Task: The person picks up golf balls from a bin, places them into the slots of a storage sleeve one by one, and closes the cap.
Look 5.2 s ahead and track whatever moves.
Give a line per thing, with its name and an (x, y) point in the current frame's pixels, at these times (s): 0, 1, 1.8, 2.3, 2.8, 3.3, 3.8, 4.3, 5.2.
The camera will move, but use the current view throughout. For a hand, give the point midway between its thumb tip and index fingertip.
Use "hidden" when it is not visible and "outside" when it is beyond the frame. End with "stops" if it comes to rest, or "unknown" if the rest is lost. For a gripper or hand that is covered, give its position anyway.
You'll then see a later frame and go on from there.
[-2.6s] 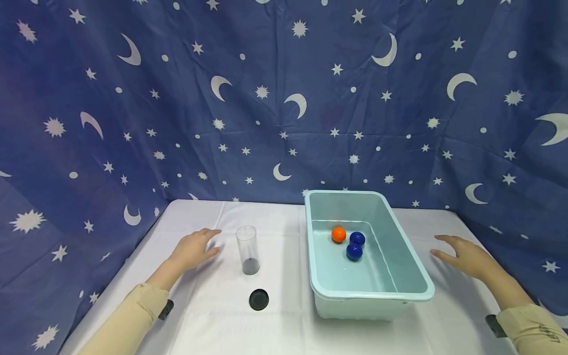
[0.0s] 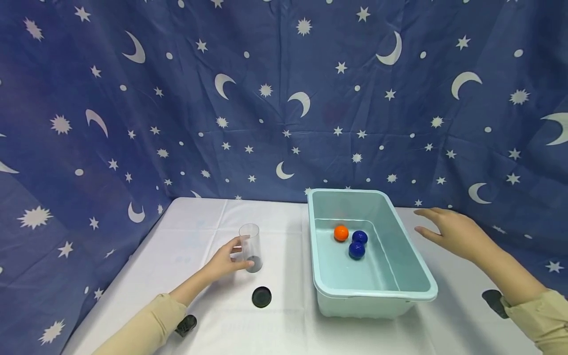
blue golf ball: (357, 250) (357, 250) (357, 250) (357, 250) (357, 250) (357, 250) (357, 250) (353, 251) (355, 236)
left hand: (250, 249) (255, 248) (258, 245) (259, 243) (258, 242) (261, 241) (260, 241) (263, 243) (262, 249)
right hand: (414, 222) (375, 222) (353, 220) (346, 228) (343, 231) (350, 239) (351, 248) (352, 255) (352, 238)

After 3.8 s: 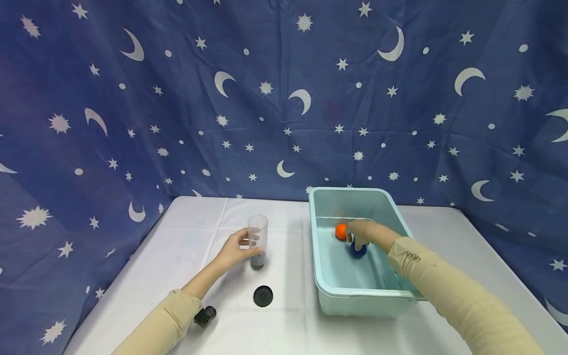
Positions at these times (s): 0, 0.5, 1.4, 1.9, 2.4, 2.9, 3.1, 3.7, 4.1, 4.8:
clear plastic sleeve tube: (257, 242) (262, 244) (260, 248) (259, 246) (260, 242) (268, 234) (271, 229) (281, 219) (288, 220) (293, 220)
blue golf ball: (358, 249) (355, 250) (357, 235) (356, 230) (357, 222) (356, 213) (355, 209) (335, 201) (320, 203) (298, 218)
left hand: (261, 240) (264, 242) (263, 248) (263, 246) (264, 239) (271, 232) (274, 230) (283, 221) (292, 222) (296, 221)
right hand: (353, 247) (354, 254) (354, 237) (352, 234) (351, 225) (351, 213) (350, 208) (333, 200) (319, 203) (312, 204)

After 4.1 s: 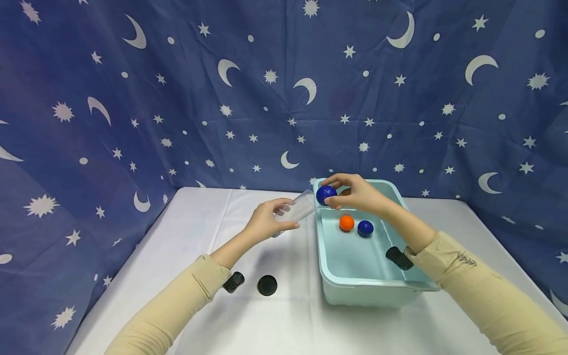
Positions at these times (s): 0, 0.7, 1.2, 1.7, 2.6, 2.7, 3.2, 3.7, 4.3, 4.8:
clear plastic sleeve tube: (293, 212) (298, 212) (292, 218) (289, 222) (286, 224) (286, 225) (286, 225) (287, 226) stops
blue golf ball: (326, 195) (303, 210) (280, 231) (277, 235) (276, 237) stops
right hand: (324, 195) (318, 196) (328, 198) (332, 202) (338, 214) (339, 213) (344, 214) (342, 222) stops

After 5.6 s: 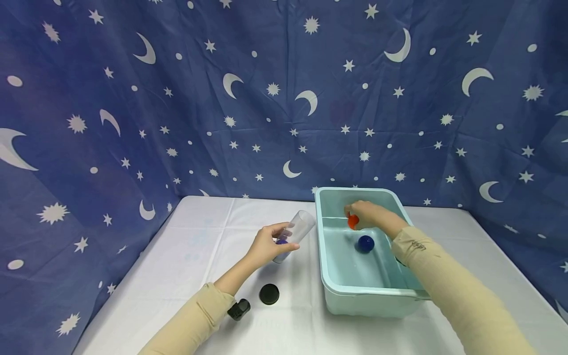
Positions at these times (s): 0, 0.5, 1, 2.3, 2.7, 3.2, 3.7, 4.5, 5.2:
orange golf ball: (353, 221) (353, 215) (352, 206) (324, 207) (296, 231) (293, 233) (292, 234) (289, 235) (286, 236)
right hand: (351, 224) (350, 217) (350, 206) (321, 206) (320, 204) (331, 209) (339, 215) (359, 234) (354, 238)

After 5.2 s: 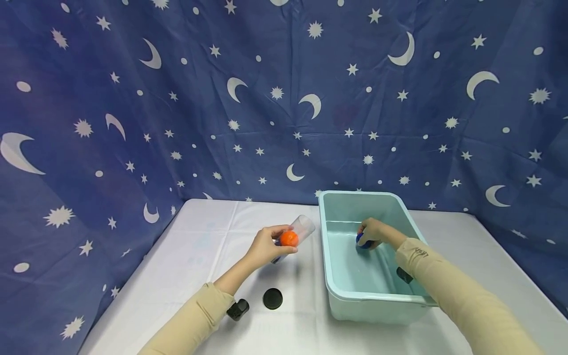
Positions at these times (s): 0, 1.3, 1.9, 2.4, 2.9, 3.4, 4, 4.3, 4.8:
clear plastic sleeve tube: (291, 239) (300, 238) (299, 238) (300, 237) (300, 235) (305, 235) (298, 238) (291, 239) (281, 240)
blue golf ball: (279, 248) (289, 248) (288, 249) (289, 248) (290, 246) (293, 245) (287, 249) (281, 252) (273, 254)
orange golf ball: (289, 240) (299, 239) (298, 239) (299, 237) (299, 236) (304, 236) (297, 239) (289, 240) (279, 242)
blue golf ball: (363, 241) (367, 226) (366, 217) (362, 209) (344, 210) (337, 217) (311, 229) (302, 231) (289, 230)
left hand: (294, 239) (304, 239) (303, 239) (304, 237) (305, 236) (310, 235) (302, 239) (294, 240) (284, 240)
right hand: (358, 242) (357, 223) (358, 212) (353, 205) (337, 207) (328, 214) (322, 211) (315, 216) (301, 253)

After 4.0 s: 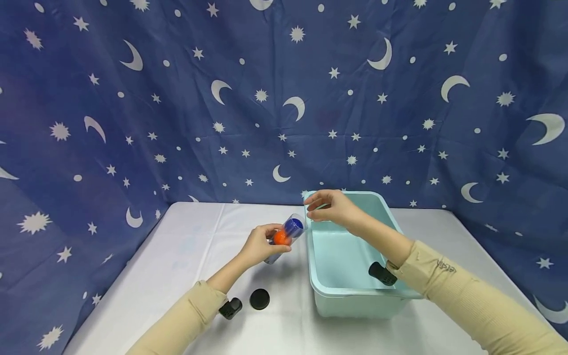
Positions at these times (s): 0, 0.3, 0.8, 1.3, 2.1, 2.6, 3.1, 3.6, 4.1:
clear plastic sleeve tube: (284, 238) (276, 239) (267, 241) (260, 246) (247, 257) (242, 262) (242, 265) (244, 260) (252, 253)
blue golf ball: (273, 249) (267, 253) (259, 255) (257, 259) (245, 271) (241, 277) (240, 280) (241, 275) (251, 268)
orange golf ball: (282, 239) (275, 240) (265, 243) (259, 248) (246, 259) (242, 264) (242, 267) (243, 261) (252, 255)
blue golf ball: (294, 228) (285, 229) (273, 230) (262, 235) (248, 244) (243, 249) (244, 251) (245, 247) (255, 241)
round black cap: (259, 299) (259, 299) (259, 299) (259, 299) (259, 299) (259, 299) (260, 301) (262, 304) (266, 309)
left hand: (288, 239) (280, 240) (270, 240) (263, 244) (251, 254) (245, 259) (245, 261) (248, 257) (257, 251)
right hand: (306, 211) (299, 215) (285, 252) (264, 300) (257, 309) (256, 302) (260, 304) (259, 309) (264, 312)

